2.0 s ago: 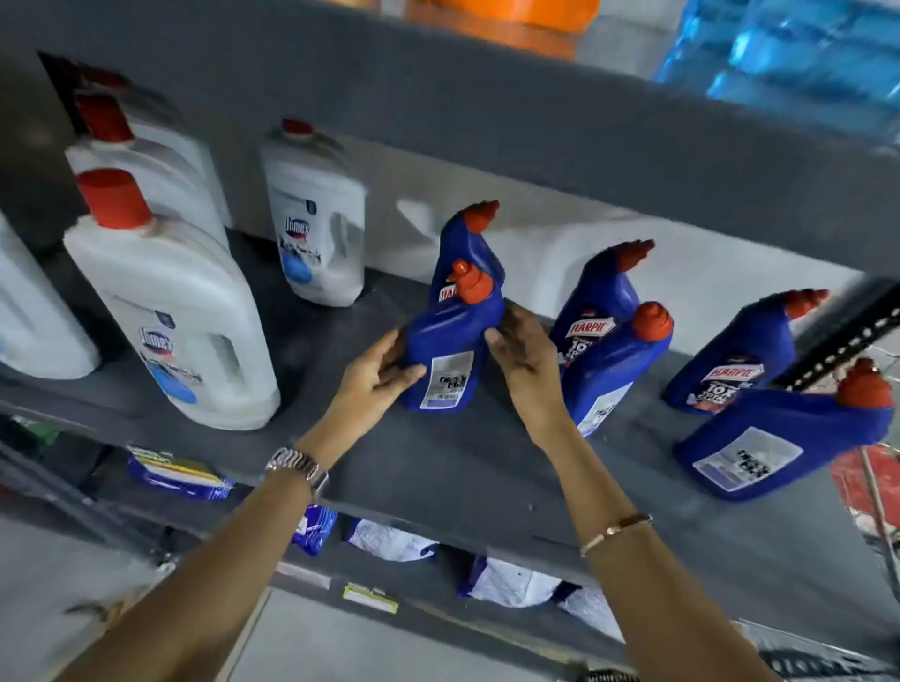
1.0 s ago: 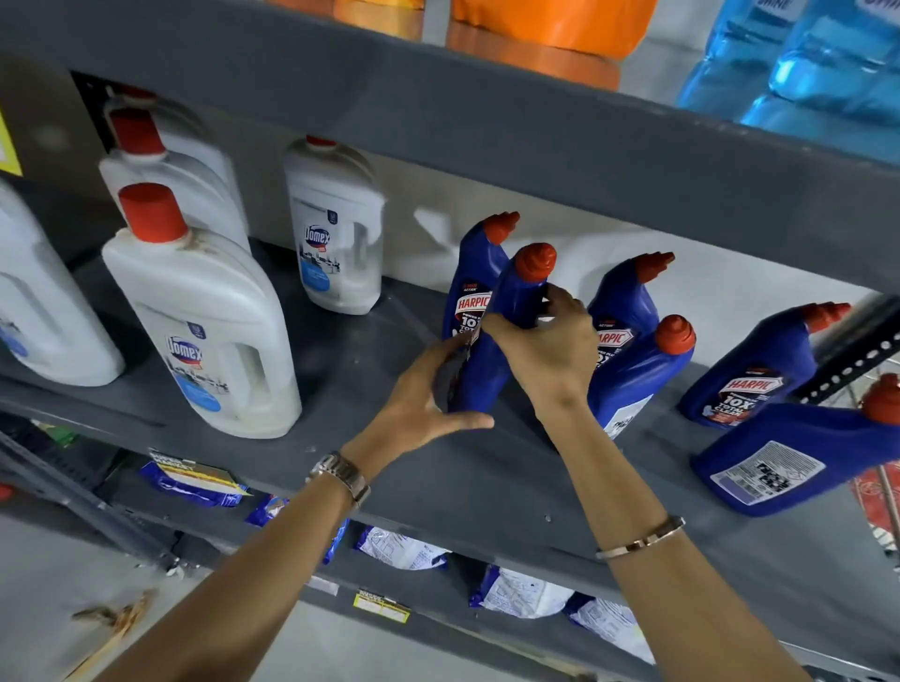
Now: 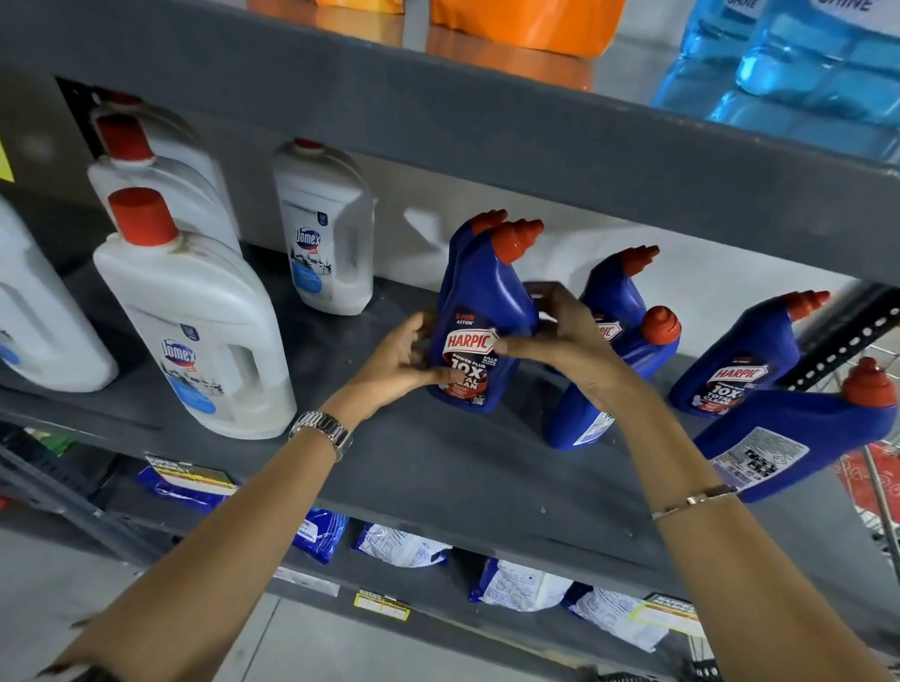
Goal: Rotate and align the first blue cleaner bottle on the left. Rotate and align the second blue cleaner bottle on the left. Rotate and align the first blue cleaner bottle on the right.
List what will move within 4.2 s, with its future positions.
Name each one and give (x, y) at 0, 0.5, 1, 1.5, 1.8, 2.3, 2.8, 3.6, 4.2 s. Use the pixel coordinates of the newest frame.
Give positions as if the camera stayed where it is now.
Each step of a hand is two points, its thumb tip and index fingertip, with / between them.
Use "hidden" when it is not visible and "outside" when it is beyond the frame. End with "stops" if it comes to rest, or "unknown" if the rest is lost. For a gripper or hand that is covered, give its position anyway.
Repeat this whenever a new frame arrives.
blue Harpic cleaner bottle: (482, 323) (471, 352) stops
blue Harpic cleaner bottle: (613, 382) (613, 382) (613, 382) (627, 382) (641, 367) (648, 354) (627, 377) (612, 382) (612, 382)
blue Harpic cleaner bottle: (787, 439) (787, 439) (787, 439) (787, 439) (787, 439) (787, 439) (787, 439) (787, 439) (769, 429)
left hand: (461, 380)/(455, 324) (451, 401)/(448, 348) (457, 433)/(442, 396) (601, 421)/(589, 379) (584, 396)/(569, 351) (631, 394)/(614, 369) (604, 412)/(589, 364) (582, 462)/(560, 417) (780, 493)/(740, 421)
right hand: (495, 348)/(512, 298) (478, 380)/(490, 347) (631, 431)/(655, 403) (635, 396)/(630, 347) (630, 366)/(667, 346) (662, 343)/(689, 319) (652, 391)/(652, 345) (790, 437)/(810, 413) (824, 440)/(839, 402)

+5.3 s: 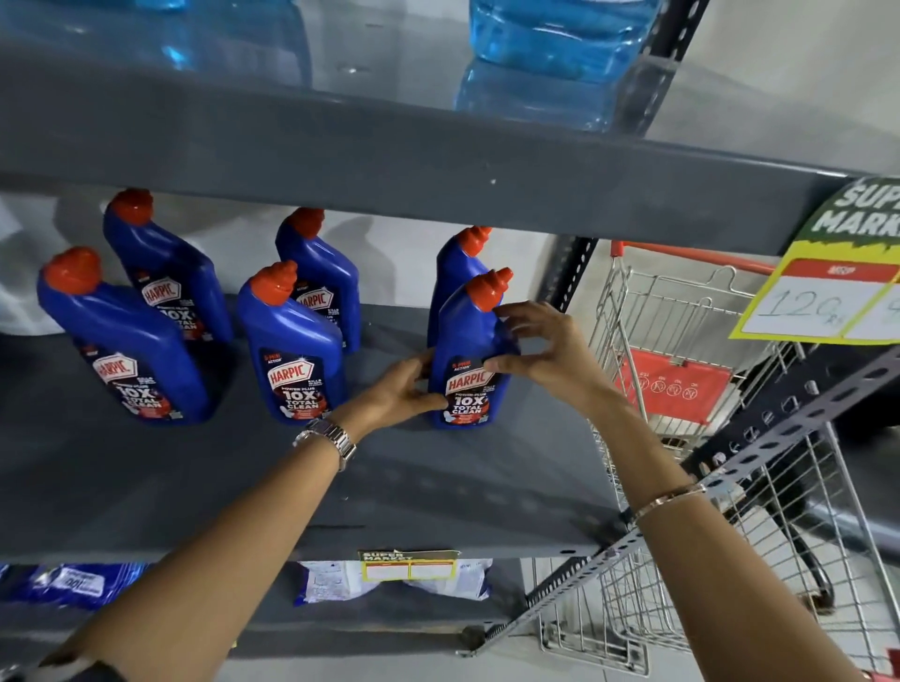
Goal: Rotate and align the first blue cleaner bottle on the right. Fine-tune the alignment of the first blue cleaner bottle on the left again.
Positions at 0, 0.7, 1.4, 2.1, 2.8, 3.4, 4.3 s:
blue Harpic cleaner bottle: (127, 345) (127, 345) (127, 345) (140, 353) (108, 394) (101, 400) (75, 405)
left hand: (447, 404)/(457, 360) (443, 404)/(442, 354) (71, 408)/(8, 370) (117, 406)/(119, 359) (85, 453)/(86, 399) (78, 458)/(84, 405) (235, 455)/(217, 402)
right hand: (486, 368)/(492, 315) (486, 403)/(508, 343) (147, 466)/(183, 396) (151, 414)/(180, 367) (117, 459)/(152, 404) (117, 461)/(153, 407) (325, 393)/(354, 346)

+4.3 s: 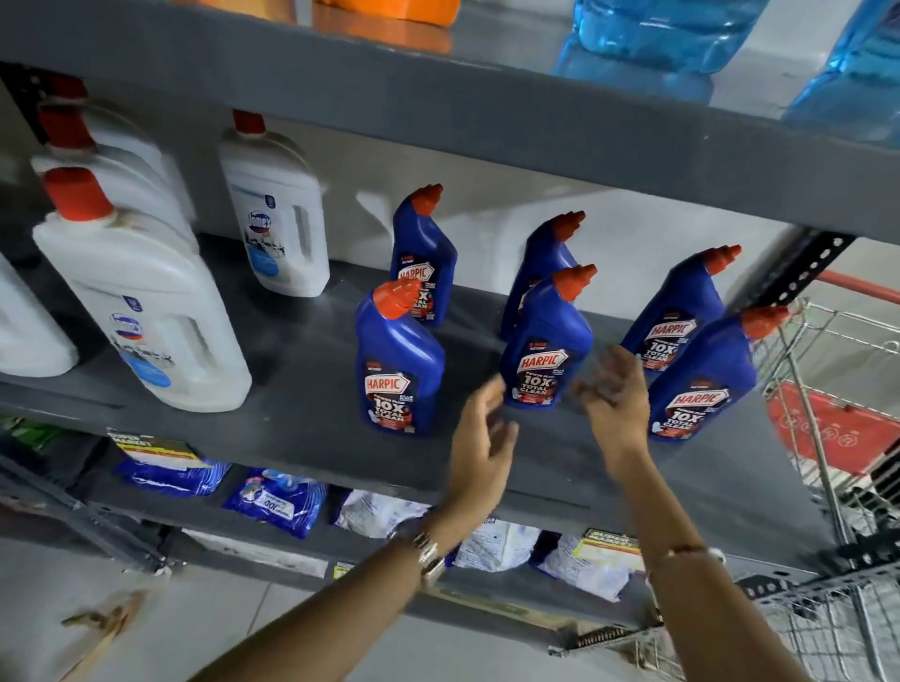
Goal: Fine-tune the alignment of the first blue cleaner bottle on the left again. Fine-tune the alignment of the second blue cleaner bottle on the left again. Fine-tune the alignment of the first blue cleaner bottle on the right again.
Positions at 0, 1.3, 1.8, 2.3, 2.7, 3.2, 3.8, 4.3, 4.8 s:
blue Harpic cleaner bottle: (546, 340) (549, 382) (551, 399) stops
blue Harpic cleaner bottle: (706, 377) (706, 377) (706, 377) (706, 377) (706, 377) (701, 375) (705, 419) (710, 432) (713, 433)
left hand: (517, 425)/(505, 377) (515, 401)/(502, 366) (514, 417)/(497, 380) (512, 416)/(496, 381) (518, 438)/(497, 398) (700, 403)/(658, 350) (680, 439)/(659, 391) (684, 454)/(666, 407) (690, 468)/(672, 418)
right hand: (575, 383)/(602, 345) (569, 417)/(577, 391) (569, 434)/(576, 408) (567, 432)/(573, 407) (593, 438)/(605, 407) (702, 419)/(728, 376) (712, 457)/(730, 417) (717, 470)/(732, 430) (716, 483)/(725, 440)

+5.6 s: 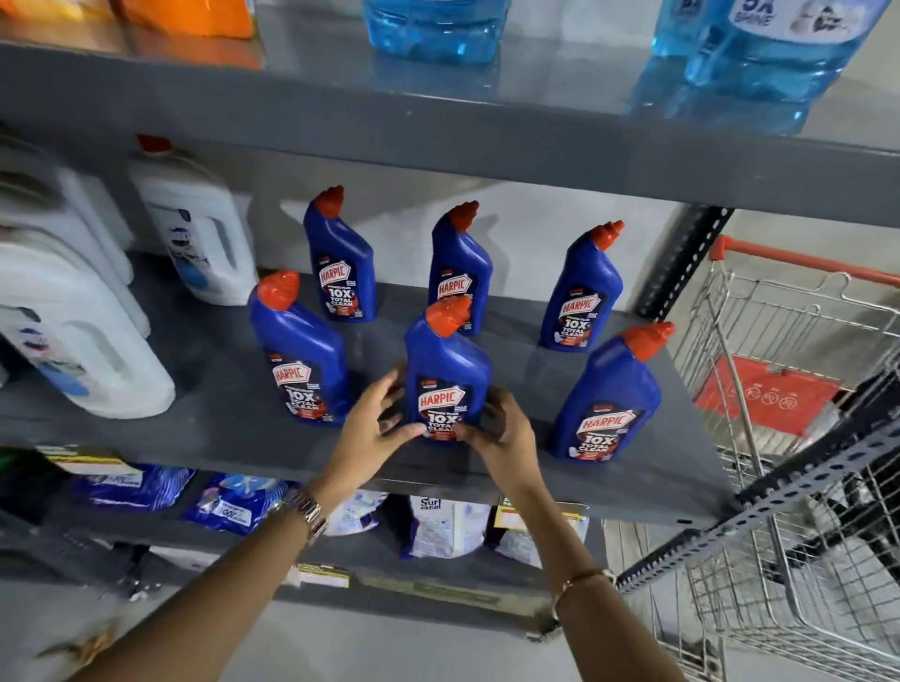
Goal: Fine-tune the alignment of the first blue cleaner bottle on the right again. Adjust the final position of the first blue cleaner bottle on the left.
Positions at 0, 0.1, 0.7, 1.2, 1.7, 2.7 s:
left hand: (421, 428)/(399, 370) (422, 421)/(403, 370) (430, 418)/(415, 365) (274, 429)/(228, 396) (279, 389)/(266, 360) (275, 391)/(262, 363)
right hand: (456, 435)/(480, 393) (459, 431)/(477, 395) (465, 432)/(485, 396) (354, 479)/(359, 451) (328, 408)/(344, 382) (323, 411)/(339, 380)

